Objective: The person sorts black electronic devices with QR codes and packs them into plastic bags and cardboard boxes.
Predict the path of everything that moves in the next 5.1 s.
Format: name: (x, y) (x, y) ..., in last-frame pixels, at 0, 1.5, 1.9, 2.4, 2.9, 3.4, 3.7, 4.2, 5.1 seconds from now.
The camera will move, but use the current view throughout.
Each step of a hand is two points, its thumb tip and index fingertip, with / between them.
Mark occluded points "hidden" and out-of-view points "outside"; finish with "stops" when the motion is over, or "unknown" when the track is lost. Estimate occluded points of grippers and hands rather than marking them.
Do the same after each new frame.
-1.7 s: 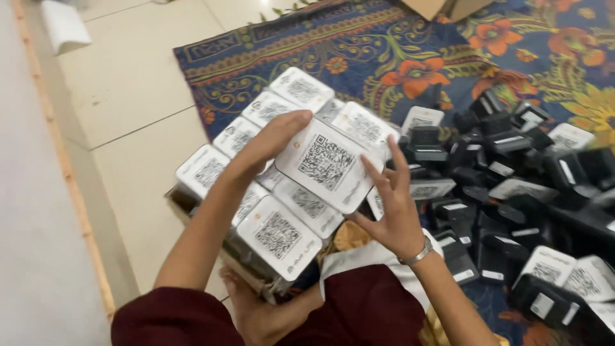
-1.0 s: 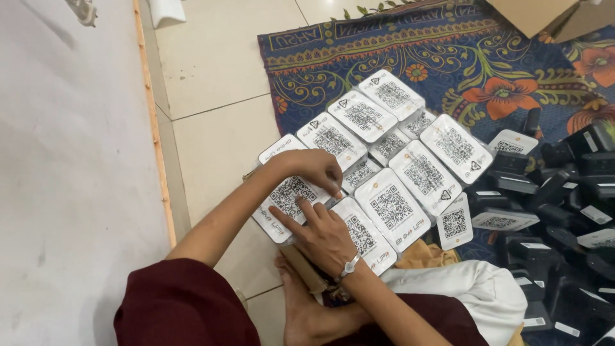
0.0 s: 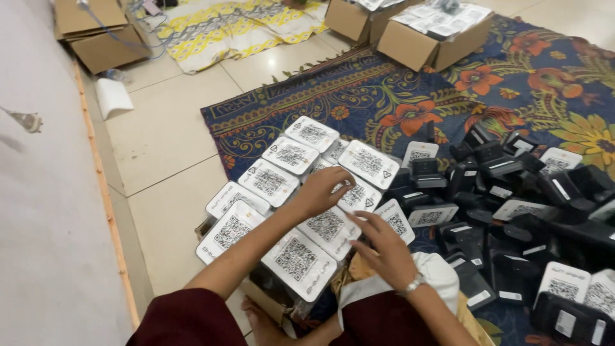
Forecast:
clear plastic bag: hidden outside outside (520, 315) (500, 307) (500, 313) (494, 309) (504, 309) (510, 323)
left hand: (349, 188)/(351, 185) outside outside (503, 271)/(494, 278) (497, 258)/(484, 264) (490, 254)/(481, 255) (484, 254)/(476, 251) (501, 278)/(487, 251) (494, 267)/(491, 275)
right hand: (351, 243)/(349, 215) outside outside outside outside outside outside outside outside

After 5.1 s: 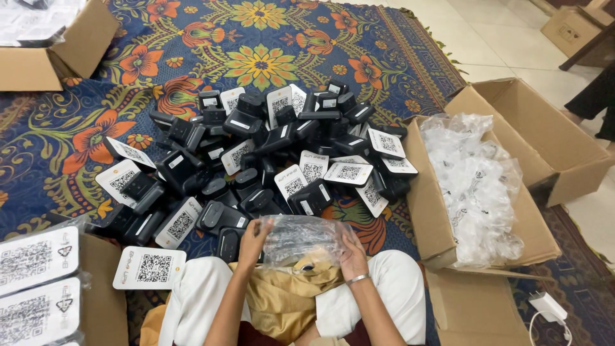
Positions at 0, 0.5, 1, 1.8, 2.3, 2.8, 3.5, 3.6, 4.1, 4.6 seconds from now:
clear plastic bag: (302, 241) (292, 233) (305, 239) (272, 216) (252, 208) (253, 203) (255, 210) (254, 208) (273, 205) (274, 211)
black device with QR code: (309, 199) (309, 199) (309, 199) (309, 199) (309, 199) (309, 205) (293, 257) (293, 259) (314, 221) (359, 199)
left hand: (262, 219)/(269, 222) (253, 219)/(257, 230) (253, 220)/(254, 223) (289, 234)/(266, 213) (248, 218)/(246, 216) (277, 238)/(282, 233) (270, 236)/(274, 221) (268, 232)/(270, 220) (266, 206)/(275, 195) (293, 203)/(305, 189)
right hand: (344, 236)/(344, 224) (340, 237)/(331, 228) (352, 233)/(345, 225) (319, 222)/(308, 210) (335, 229)/(323, 226) (306, 218)/(316, 196) (304, 270)/(303, 235) (306, 272)/(306, 243) (339, 211)/(332, 217) (361, 208)/(353, 208)

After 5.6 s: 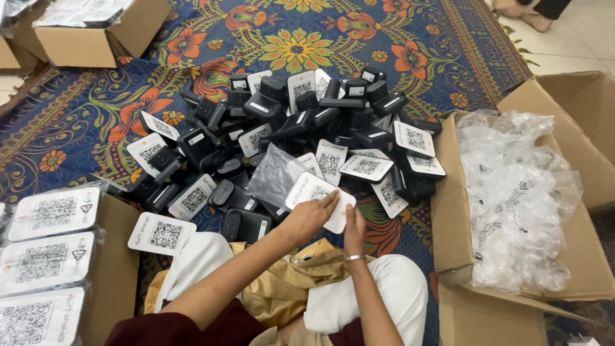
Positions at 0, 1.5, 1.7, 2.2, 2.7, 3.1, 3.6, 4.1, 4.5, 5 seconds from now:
clear plastic bag: (281, 179) (313, 224) (311, 223) (316, 211) (311, 215) (311, 221) (310, 226) (307, 237) (302, 248) (190, 295)
black device with QR code: (320, 202) (302, 239) (300, 233) (298, 228) (300, 231) (299, 233) (302, 236) (304, 240) (302, 248) (188, 295)
left hand: (319, 215)/(335, 192) (300, 205)/(309, 185) (297, 191)/(300, 181) (282, 187)/(283, 164) (315, 188)/(316, 178) (316, 196)/(315, 199) (319, 191)/(311, 180) (324, 229)/(318, 215) (302, 209)/(299, 208) (186, 248)/(178, 243)
right hand: (351, 206)/(342, 205) (317, 225)/(325, 203) (318, 226)/(319, 205) (351, 225)/(353, 218) (323, 218)/(324, 214) (331, 209)/(330, 206) (324, 211)/(324, 210) (330, 209)/(328, 210) (305, 229)/(308, 208) (187, 262)/(190, 242)

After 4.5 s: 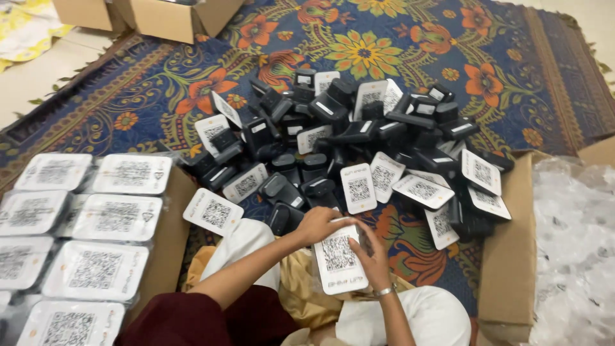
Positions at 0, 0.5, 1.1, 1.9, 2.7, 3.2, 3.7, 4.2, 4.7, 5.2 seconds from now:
clear plastic bag: (340, 258) (229, 278) outside outside stops
black device with QR code: (340, 258) (229, 278) outside outside stops
cardboard box full of bagged devices: (86, 245) (86, 245) (86, 245) (86, 245) (102, 266) (92, 251) (44, 214) (13, 190) stops
black device with QR code: (173, 153) (173, 153) (173, 153) (173, 153) (173, 153) (173, 153) (173, 153) (173, 153) (173, 153) (195, 167)
left hand: (352, 221)/(346, 217) (239, 235)/(229, 227) (60, 326)/(55, 310) (161, 256)/(133, 234) (173, 243)/(149, 219) (156, 235)/(134, 212) (103, 189)/(87, 175) (63, 169)/(46, 144) (162, 142)/(132, 132) (196, 180)/(186, 174)
right hand: (350, 241)/(356, 220) (236, 249)/(240, 228) (84, 333)/(88, 298) (183, 288)/(158, 243) (186, 250)/(174, 213) (166, 246)/(159, 214) (131, 220)/(108, 174) (162, 219)/(134, 183) (244, 227)/(238, 198) (244, 215)/(238, 202)

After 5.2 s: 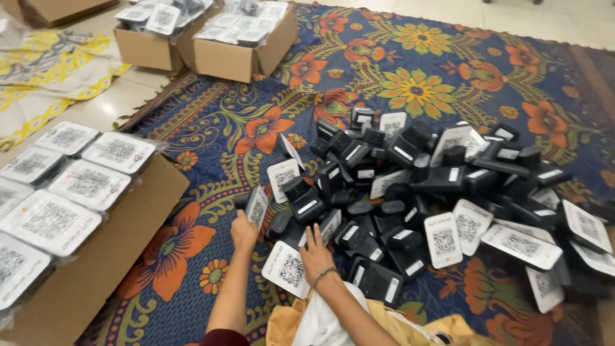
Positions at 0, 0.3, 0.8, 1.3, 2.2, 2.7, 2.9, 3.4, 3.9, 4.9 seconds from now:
black device with QR code: (254, 207) (280, 173) (441, 213) (514, 286) stops
empty cardboard box: hidden outside outside outside outside outside outside (279, 203) (135, 340) (184, 243)
left hand: (252, 220)/(242, 214) (279, 195)/(265, 183) (435, 235)/(446, 221) (568, 326)/(575, 315) (528, 318)/(543, 306) (527, 214)/(540, 208) (571, 129)/outside (335, 264)/(326, 250) (215, 339)/(201, 335) (375, 204)/(372, 199)
right hand: (313, 263)/(304, 248) (310, 250)/(311, 229) (562, 293)/(576, 279) outside outside outside outside (446, 196)/(446, 170) (258, 228)/(247, 216) (396, 226)/(399, 201)

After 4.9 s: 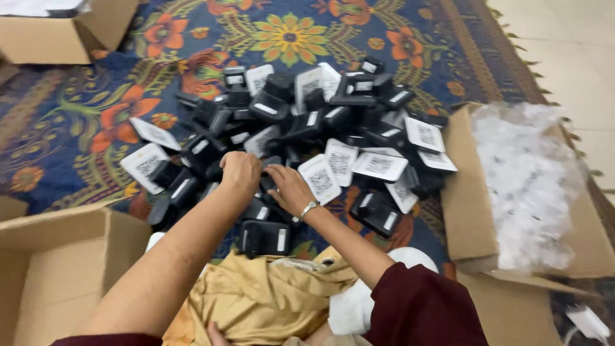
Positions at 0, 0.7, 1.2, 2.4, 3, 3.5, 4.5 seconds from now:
clear plastic bag: hidden hidden (470, 110) (255, 98) (252, 141) (237, 160) (258, 168)
left hand: (248, 176)/(246, 172) (406, 186)/(407, 176) (364, 145)/(356, 134) (228, 50)/(224, 65) (211, 104)/(205, 113) (193, 120)/(189, 128) (221, 133)/(215, 147)
right hand: (270, 192)/(266, 168) (471, 182)/(466, 161) (472, 129)/(474, 111) (334, 132)/(324, 136) (304, 147)/(298, 152) (272, 178)/(265, 163) (286, 177)/(290, 150)

